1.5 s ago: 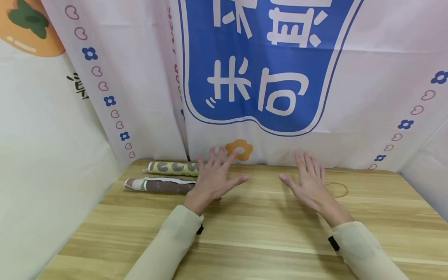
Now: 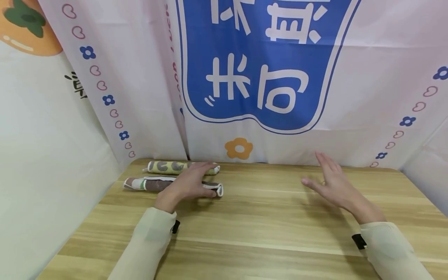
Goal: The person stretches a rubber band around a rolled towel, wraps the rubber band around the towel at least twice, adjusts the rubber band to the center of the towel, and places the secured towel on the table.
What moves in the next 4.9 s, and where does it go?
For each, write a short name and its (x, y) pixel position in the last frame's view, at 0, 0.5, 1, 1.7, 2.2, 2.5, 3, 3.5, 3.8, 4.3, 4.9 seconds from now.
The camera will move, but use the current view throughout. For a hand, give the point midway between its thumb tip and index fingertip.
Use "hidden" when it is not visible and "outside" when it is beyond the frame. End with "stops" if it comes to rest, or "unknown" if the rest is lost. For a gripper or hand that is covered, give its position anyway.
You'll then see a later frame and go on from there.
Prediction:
brown rolled towel: (172, 185) (173, 185) (173, 185) (173, 185) (174, 185) (174, 185) (174, 185) (175, 186) (180, 188) (187, 189) (201, 189)
yellow rubber band: (336, 187) (336, 187) (336, 187) (333, 186) (333, 186) (334, 186) (334, 185) (334, 185) (335, 185) (334, 185) (321, 181)
left hand: (210, 178) (208, 185) (206, 188) (205, 187) (205, 188) (205, 189) (203, 189) (208, 187) (213, 186) (221, 185) (233, 181)
right hand: (303, 165) (313, 168) (321, 176) (327, 189) (328, 194) (330, 195) (333, 193) (331, 183) (333, 179) (325, 175) (312, 171)

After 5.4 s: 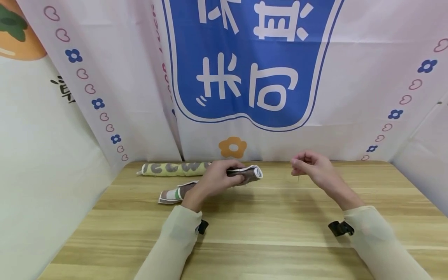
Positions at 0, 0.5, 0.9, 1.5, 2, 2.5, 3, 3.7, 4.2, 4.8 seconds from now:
brown rolled towel: (210, 184) (218, 185) (226, 190) (232, 194) (233, 194) (225, 193) (222, 196) (234, 194) (239, 200) (240, 203)
yellow rubber band: (298, 172) (289, 175) (286, 176) (279, 178) (275, 178) (277, 180) (265, 174) (261, 167) (269, 167) (263, 169)
left hand: (238, 174) (246, 175) (256, 179) (265, 180) (264, 185) (257, 176) (255, 172) (250, 160) (260, 167) (259, 166)
right hand: (286, 162) (279, 164) (274, 165) (267, 171) (266, 174) (269, 173) (262, 175) (262, 173) (269, 170) (259, 175)

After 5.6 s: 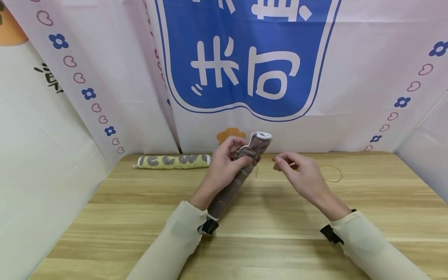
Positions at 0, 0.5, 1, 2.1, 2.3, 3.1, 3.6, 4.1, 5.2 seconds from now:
yellow rubber band: (262, 157) (266, 161) (260, 164) (261, 161) (261, 157) (255, 156) (264, 161) (269, 166) (271, 173)
left hand: (244, 151) (245, 154) (240, 147) (246, 152) (242, 148) (239, 142) (246, 149) (253, 156) (262, 170)
right hand: (268, 160) (274, 167) (260, 182) (258, 167) (261, 159) (259, 159) (262, 159) (265, 157) (256, 174)

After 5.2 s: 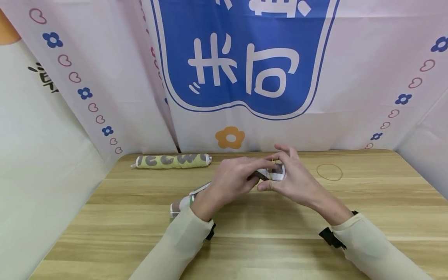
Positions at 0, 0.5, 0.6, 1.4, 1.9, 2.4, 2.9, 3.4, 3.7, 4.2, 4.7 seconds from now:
brown rolled towel: (227, 191) (228, 192) (228, 190) (234, 192) (238, 194) (238, 194) (237, 192) stops
yellow rubber band: (270, 173) (267, 172) (266, 170) (263, 161) (262, 162) (259, 159) (259, 158) (258, 155) (263, 156) (265, 164) (253, 163)
left hand: (261, 169) (256, 167) (252, 163) (245, 149) (247, 154) (245, 152) (243, 149) (237, 144) (242, 147) (244, 148) (239, 148)
right hand: (255, 173) (255, 173) (257, 170) (267, 164) (260, 169) (258, 169) (263, 172) (266, 167) (272, 163) (269, 174) (253, 187)

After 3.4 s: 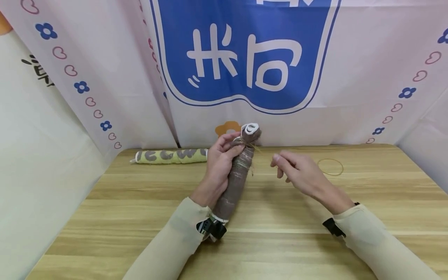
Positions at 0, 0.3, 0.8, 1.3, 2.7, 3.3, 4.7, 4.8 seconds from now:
yellow rubber band: (258, 150) (264, 152) (266, 159) (254, 159) (254, 152) (262, 157) (266, 163) (266, 163)
left hand: (237, 140) (242, 143) (244, 143) (240, 143) (235, 143) (246, 144) (256, 161) (256, 162)
right hand: (267, 163) (273, 159) (270, 170) (253, 183) (256, 161) (262, 156) stops

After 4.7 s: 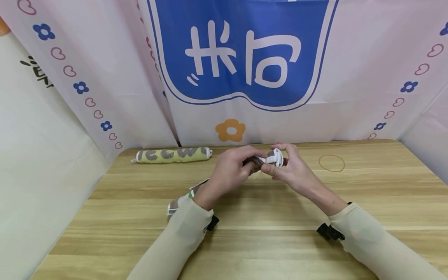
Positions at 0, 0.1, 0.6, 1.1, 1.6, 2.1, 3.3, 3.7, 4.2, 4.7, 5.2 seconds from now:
brown rolled towel: (225, 184) (226, 184) (228, 186) (229, 188) (234, 188) (242, 190) (242, 189) (246, 189) (248, 190) (244, 193) (244, 194)
yellow rubber band: (267, 160) (267, 161) (271, 166) (268, 169) (265, 165) (261, 156) (261, 148) (270, 146) (269, 148) (265, 151) (268, 156)
left hand: (256, 159) (256, 160) (259, 165) (261, 166) (254, 155) (248, 147) (252, 144) (260, 144) (259, 146) (257, 149) (259, 153)
right hand: (261, 155) (260, 156) (259, 168) (258, 172) (259, 165) (259, 164) (260, 155) (270, 148) (269, 151) (263, 153) (267, 160)

